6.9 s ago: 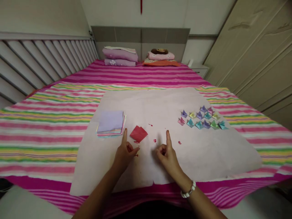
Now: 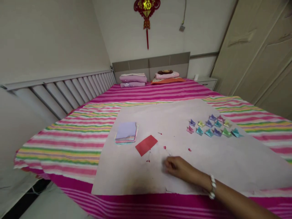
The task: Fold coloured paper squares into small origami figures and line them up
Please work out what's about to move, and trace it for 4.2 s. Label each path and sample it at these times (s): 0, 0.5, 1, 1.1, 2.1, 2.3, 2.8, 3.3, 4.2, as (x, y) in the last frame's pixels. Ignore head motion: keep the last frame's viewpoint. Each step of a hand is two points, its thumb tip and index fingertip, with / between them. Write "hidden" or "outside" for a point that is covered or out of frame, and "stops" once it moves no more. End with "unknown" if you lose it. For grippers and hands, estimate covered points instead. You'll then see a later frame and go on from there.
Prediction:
red origami paper: (146, 145) (148, 145) (148, 145) (149, 145) (161, 158) (160, 158) (155, 152) (154, 147) (161, 157)
right hand: (169, 170)/(171, 173) (158, 151)/(154, 145) (157, 156)/(157, 154) (158, 152)/(157, 153) (162, 156)/(156, 156) (163, 154)/(157, 155) (165, 164)/(161, 155) (162, 155)/(164, 157) (161, 159)/(163, 159)

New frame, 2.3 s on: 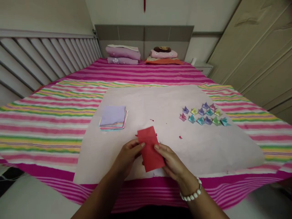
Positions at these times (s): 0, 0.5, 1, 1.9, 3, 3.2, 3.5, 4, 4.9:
red origami paper: (150, 148) (146, 142) (145, 136) (152, 147) (149, 150) (151, 152) stops
left hand: (146, 142)/(147, 144) (141, 139)/(142, 138) (147, 144)/(148, 141) (147, 147)/(146, 140) (147, 146)/(151, 143) (148, 146)/(153, 144) (148, 147)/(152, 144) (147, 146)/(151, 146) (148, 148)/(150, 148)
right hand: (154, 145)/(147, 144) (155, 154)/(152, 145) (153, 145)/(155, 146) (151, 149)/(154, 149) (155, 138)/(153, 148) (154, 138)/(153, 146) (150, 143)/(152, 144) (152, 142)/(152, 142) (153, 147)/(152, 140)

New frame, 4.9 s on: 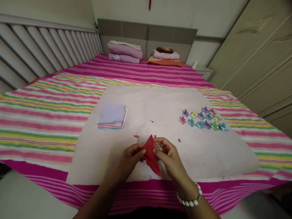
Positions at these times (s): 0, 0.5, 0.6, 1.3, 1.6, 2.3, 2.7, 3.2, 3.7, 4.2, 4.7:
red origami paper: (151, 155) (151, 146) (149, 148) (149, 153) (150, 154) (148, 147) (146, 142) (144, 142) (145, 142) (147, 142) (149, 142)
left hand: (147, 150)/(149, 150) (149, 148)/(146, 139) (150, 150)/(144, 138) (141, 153)/(147, 141) (145, 154)/(148, 142) (147, 153)/(147, 143) (144, 144)/(143, 147) (149, 146)/(146, 156) (146, 142)/(146, 144) (148, 147)/(140, 128) (148, 146)/(143, 142)
right hand: (153, 149)/(152, 142) (149, 149)/(148, 146) (149, 149)/(147, 146) (150, 151)/(147, 144) (152, 149)/(149, 140) (151, 145)/(149, 146) (148, 153)/(148, 148) (145, 151)/(146, 157) (145, 152)/(145, 158) (152, 148)/(154, 139) (155, 146)/(158, 132)

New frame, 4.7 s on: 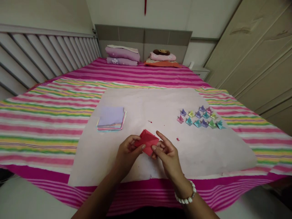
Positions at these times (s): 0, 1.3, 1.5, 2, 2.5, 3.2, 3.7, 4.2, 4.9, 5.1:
red origami paper: (147, 142) (151, 148) (151, 148) (149, 145) (148, 147) (146, 147) (148, 149) (146, 152) (149, 151) (151, 149)
left hand: (146, 145)/(142, 142) (142, 149)/(146, 150) (141, 149)/(147, 149) (145, 151)/(146, 151) (146, 150)/(148, 151) (146, 152)/(147, 146) (145, 150)/(147, 149) (146, 150)/(148, 153) (147, 150)/(147, 151) (145, 149)/(143, 152)
right hand: (153, 146)/(156, 132) (153, 153)/(150, 150) (155, 153)/(150, 149) (151, 148)/(154, 135) (151, 147)/(154, 133) (151, 150)/(150, 145) (150, 150)/(149, 151) (148, 151)/(149, 152) (145, 156)/(150, 154) (147, 151)/(150, 151)

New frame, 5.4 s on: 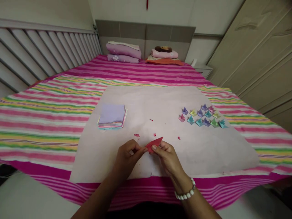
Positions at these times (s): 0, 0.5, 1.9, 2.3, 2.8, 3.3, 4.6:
red origami paper: (152, 145) (148, 151) (146, 151) (147, 153) (146, 150) (146, 152) (146, 144)
left hand: (145, 147)/(140, 156) (147, 149)/(149, 150) (149, 151)/(150, 148) (145, 149)/(148, 146) (142, 147)/(144, 143) (143, 149)/(148, 141) (146, 149)/(149, 152)
right hand: (152, 145)/(151, 147) (150, 150)/(149, 151) (148, 148)/(147, 147) (145, 149)/(145, 141) (148, 148)/(151, 141) (151, 150)/(148, 138) (153, 145)/(150, 138)

